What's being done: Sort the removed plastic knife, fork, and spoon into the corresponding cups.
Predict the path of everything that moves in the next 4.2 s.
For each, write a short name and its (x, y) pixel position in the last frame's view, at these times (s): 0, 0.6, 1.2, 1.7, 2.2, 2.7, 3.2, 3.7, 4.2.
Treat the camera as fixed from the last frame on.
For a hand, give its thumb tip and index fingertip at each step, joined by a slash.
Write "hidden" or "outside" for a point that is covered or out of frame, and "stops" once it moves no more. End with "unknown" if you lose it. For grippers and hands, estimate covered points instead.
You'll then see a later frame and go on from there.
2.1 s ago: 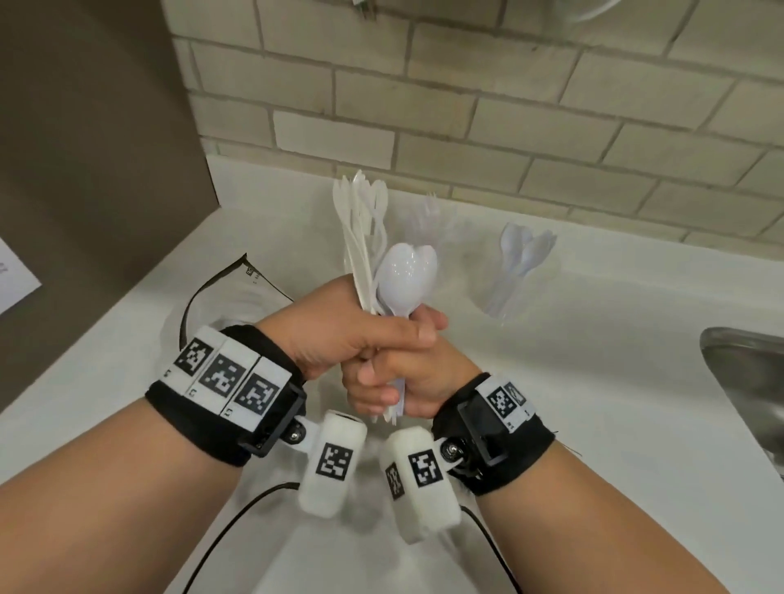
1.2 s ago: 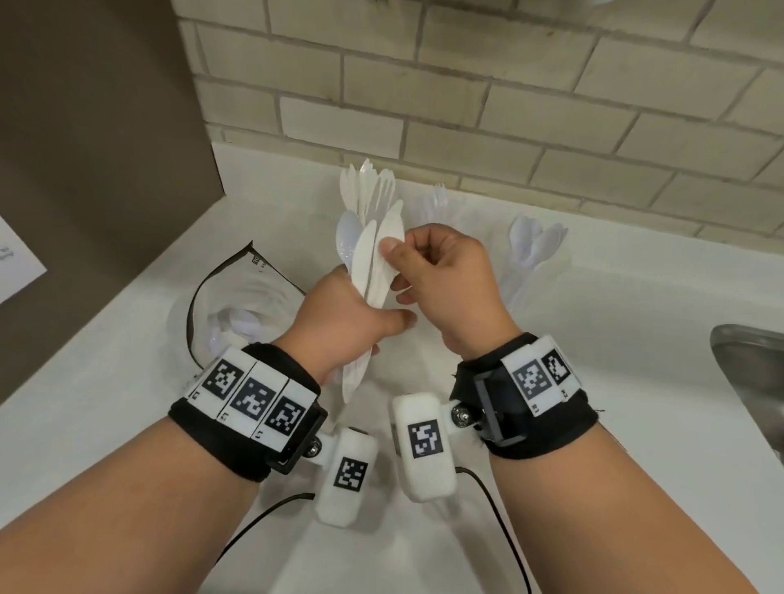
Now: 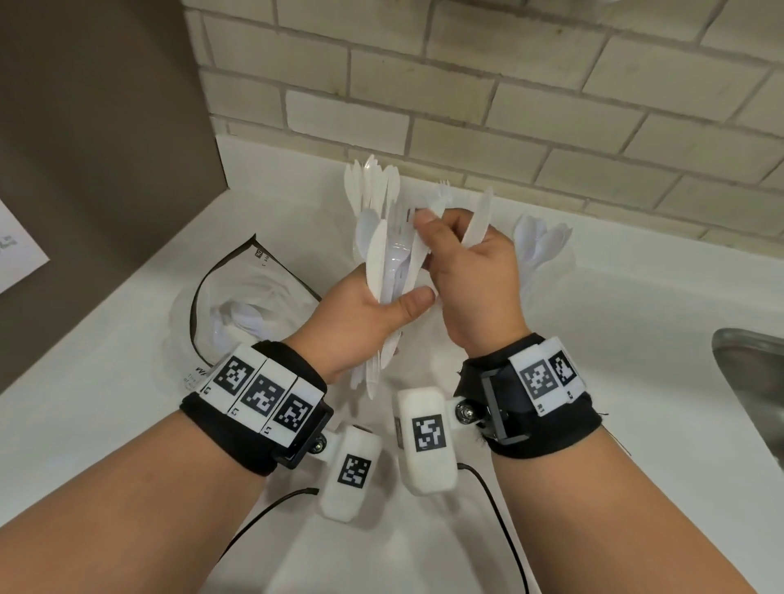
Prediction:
bunch of white plastic cutlery: (380, 284) (367, 271) (365, 256) (311, 255) (301, 266) (348, 270) (372, 295) (372, 288) (375, 282)
few white plastic knives: (475, 233) (454, 229) (448, 226) (441, 134) (377, 180) hidden hidden hidden hidden
few white plastic forks: hidden hidden hidden hidden hidden hidden (465, 190) (422, 241) (415, 242)
left hand: (441, 281)/(432, 264) (401, 267)/(384, 265) (427, 277)/(403, 242) (353, 244)/(342, 265) (335, 257)/(331, 268) (378, 272)/(370, 283) (401, 276)/(411, 290) (400, 289)/(410, 273) (391, 267)/(416, 268)
right hand: (420, 216)/(435, 249) (382, 219)/(410, 233) (416, 213)/(423, 212) (460, 105)/(457, 81) (365, 156)/(379, 146) (350, 189)/(357, 198) (494, 143)/(494, 144) (379, 246)/(405, 260) (405, 244)/(407, 252)

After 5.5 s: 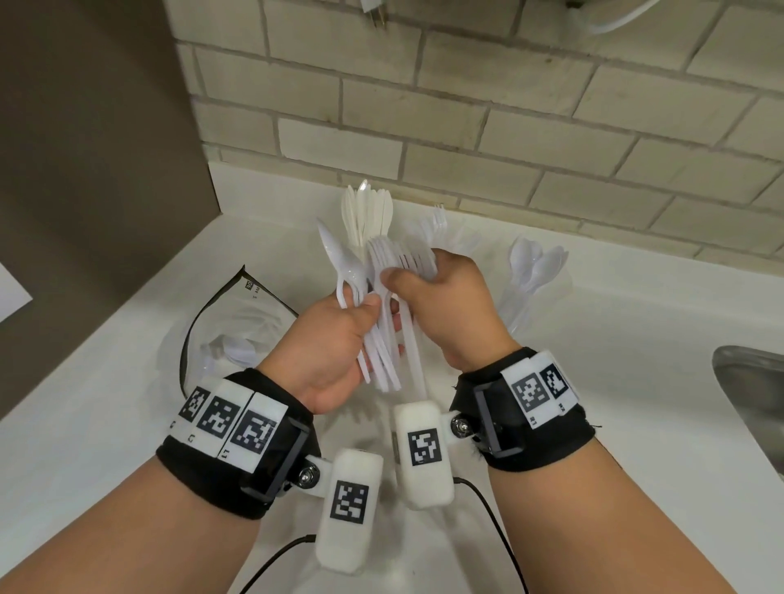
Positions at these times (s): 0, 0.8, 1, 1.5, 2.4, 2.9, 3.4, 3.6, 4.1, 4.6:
bunch of white plastic cutlery: (366, 312) (342, 318) (346, 306) (344, 312) (405, 311) (426, 336) (448, 325) (492, 285) (513, 282) hidden
few white plastic forks: (410, 294) (499, 199) (487, 162) (430, 245) hidden hidden hidden hidden hidden hidden
left hand: (377, 294)/(402, 284) (354, 307)/(375, 296) (358, 298)/(376, 291) (357, 302)/(377, 296) (439, 327)/(428, 292) (454, 344)/(438, 309) (447, 343)/(450, 348) (421, 328)/(414, 298) (285, 333)/(296, 312) (211, 347)/(230, 339)
right hand: (388, 269)/(396, 284) (489, 181)/(509, 163) (476, 157)/(499, 122) (446, 198)/(474, 174) (416, 269)/(431, 224) (412, 301)/(412, 259) (447, 301)/(437, 289) (530, 253)/(526, 238) (540, 250)/(521, 236) (374, 272)/(360, 260)

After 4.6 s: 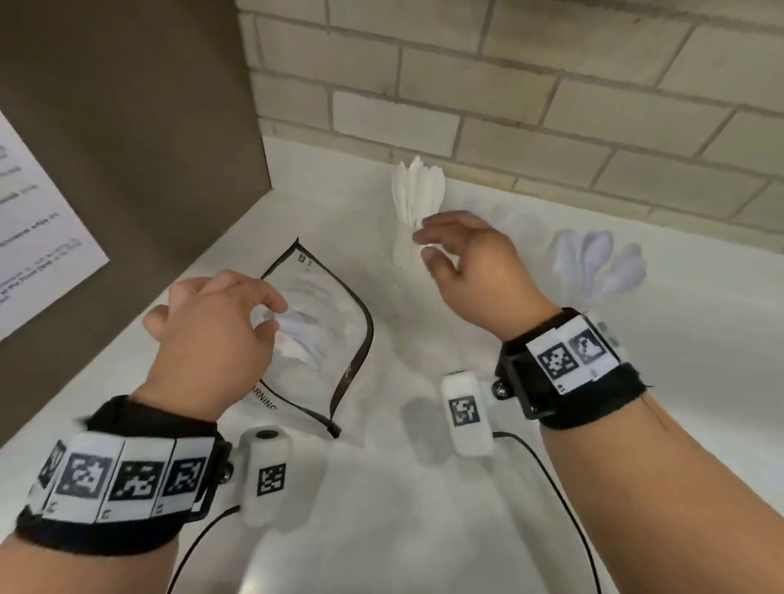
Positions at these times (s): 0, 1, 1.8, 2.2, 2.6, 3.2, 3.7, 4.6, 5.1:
bunch of plastic cutlery, mostly spoons: hidden (284, 338) (284, 331) (282, 331) (300, 301) (355, 234) (425, 190) (336, 263) (357, 315)
clear zip bag with black rim: (306, 337) (284, 336) (291, 344) (283, 345) (281, 349) (284, 341) (255, 319) stops
left hand: (269, 315)/(288, 308) (297, 373)/(274, 322) (290, 375)/(269, 293) (281, 368)/(251, 295) (287, 375)/(248, 300) (272, 341)/(266, 304) (322, 255)/(398, 300) (377, 237)/(395, 250) (408, 313)/(408, 307)
right hand: (431, 249)/(416, 236) (291, 373)/(304, 362) (291, 372)/(294, 340) (298, 359)/(302, 349) (296, 323)/(292, 304) (328, 217)/(321, 224) (382, 171)/(385, 146) (335, 320)/(364, 312) (401, 166)/(335, 213)

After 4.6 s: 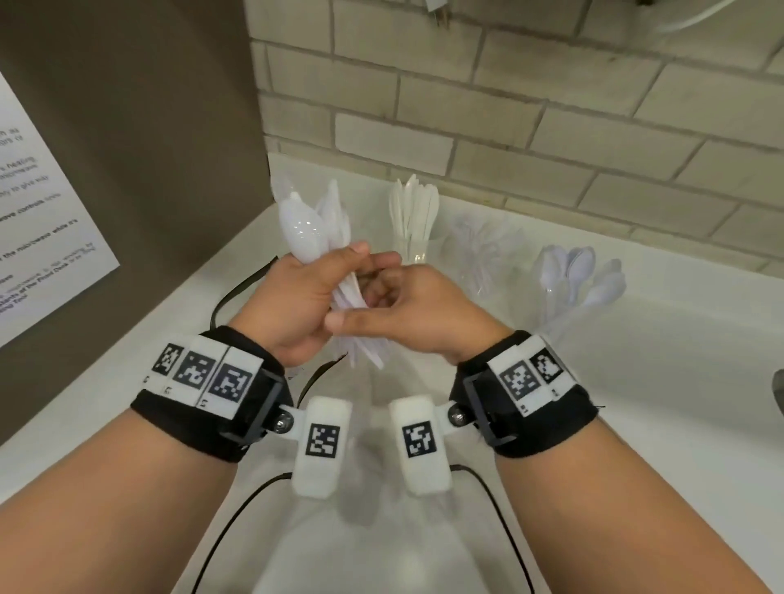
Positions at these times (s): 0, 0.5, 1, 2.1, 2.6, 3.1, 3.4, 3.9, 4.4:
bunch of plastic cutlery, mostly spoons: (333, 269) (351, 317) (362, 322) (371, 330) (372, 327) (343, 306) (344, 311) (362, 316) (409, 345)
few white plastic knives: hidden hidden hidden (429, 233) (442, 229) (455, 155) (428, 194) hidden hidden
left hand: (371, 247)/(387, 259) (398, 316)/(398, 311) (395, 299)/(403, 295) (411, 315)/(421, 299) (409, 310)/(418, 309) (373, 278)/(371, 303) (373, 280)/(371, 300) (394, 287)/(399, 295) (441, 337)/(468, 303)
right hand: (331, 322)/(358, 316) (393, 183)/(333, 224) (382, 240)/(396, 259) (379, 257)/(389, 237) (453, 196)/(454, 198) (462, 126)/(451, 120) (422, 183)/(415, 175) (441, 188)/(428, 166) (428, 286)/(422, 267)

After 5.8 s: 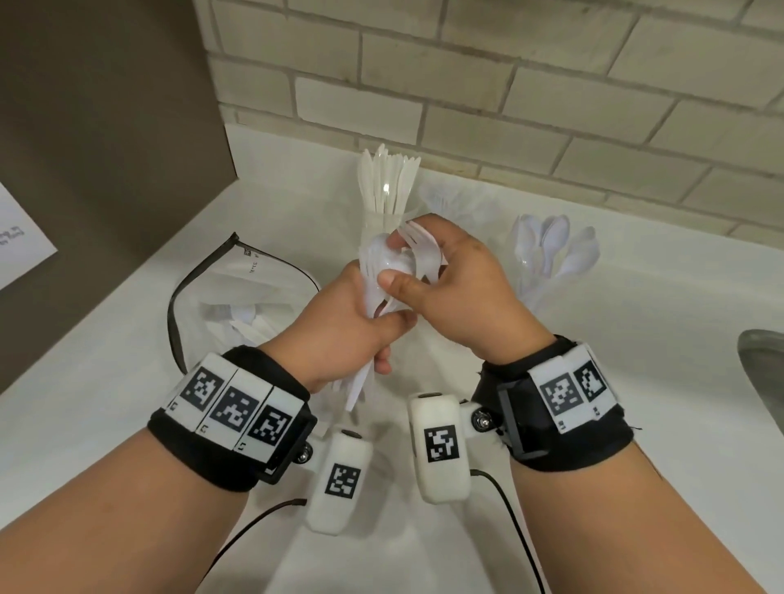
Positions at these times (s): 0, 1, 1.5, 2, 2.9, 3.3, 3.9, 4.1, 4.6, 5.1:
bunch of plastic cutlery, mostly spoons: (377, 300) (371, 302) (376, 278) (391, 271) (609, 211) (538, 258) hidden hidden hidden hidden
few white plastic forks: (423, 254) (531, 120) (464, 195) stops
clear zip bag with black rim: (239, 309) (239, 309) (239, 309) (239, 309) (239, 309) (239, 309) (239, 309) (259, 307) (275, 330) (264, 330)
left hand: (419, 305)/(413, 271) (387, 286)/(400, 293) (388, 287)/(381, 283) (383, 291)/(384, 286) (373, 324)/(379, 290) (311, 385)/(309, 310) (337, 356)/(336, 316) (297, 334)/(293, 336) (252, 362)/(253, 346) (236, 362)/(233, 307)
right hand: (380, 272)/(391, 243) (517, 114)/(524, 82) (466, 184)/(465, 178) (415, 206)/(430, 184) (679, 169)/(672, 140) (577, 244)/(566, 212) (327, 273)/(302, 270) (293, 314)/(295, 312) (260, 369)/(292, 355) (272, 367)/(289, 354)

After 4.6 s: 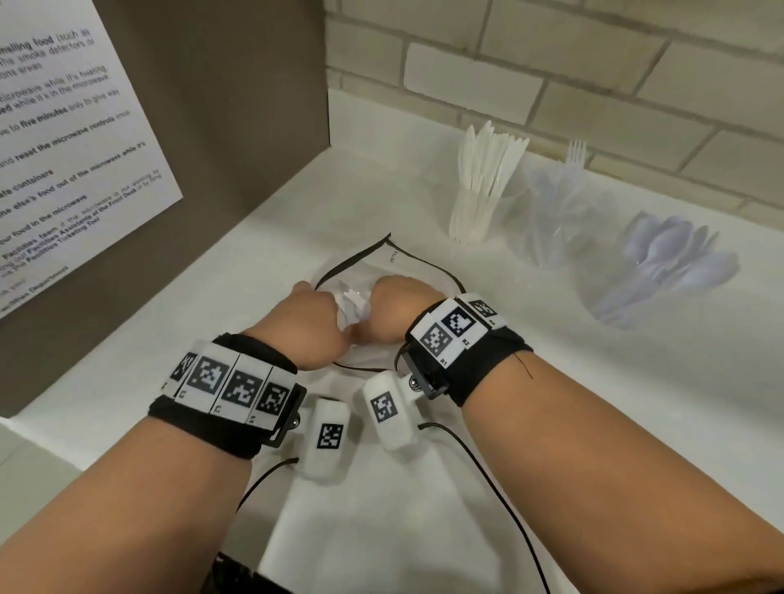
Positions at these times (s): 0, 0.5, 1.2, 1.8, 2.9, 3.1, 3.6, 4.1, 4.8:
bunch of plastic forks and knives: (352, 305) (347, 296) (342, 289) (482, 202) (495, 220) (492, 237) (541, 249) (452, 292) (442, 254)
single white plastic spoon: hidden hidden hidden hidden (438, 286) (442, 286) (416, 280) (423, 268) (411, 255)
clear zip bag with black rim: (374, 300) (364, 299) (367, 297) (383, 304) (354, 265) stops
left hand: (343, 327)/(342, 312) (327, 325)/(327, 272) (301, 294)/(344, 250) (357, 346)/(354, 252) (335, 300)/(310, 269) (419, 312)/(411, 281) (373, 281)/(371, 279) (405, 252)/(426, 241) (489, 268)/(467, 225)
right hand: (346, 335)/(375, 327) (357, 335)/(371, 326) (360, 320)/(359, 325) (437, 240)/(445, 201) (441, 224)/(461, 218) (448, 228)/(467, 223) (507, 244)/(522, 239) (420, 320)/(413, 309) (390, 349)/(419, 342)

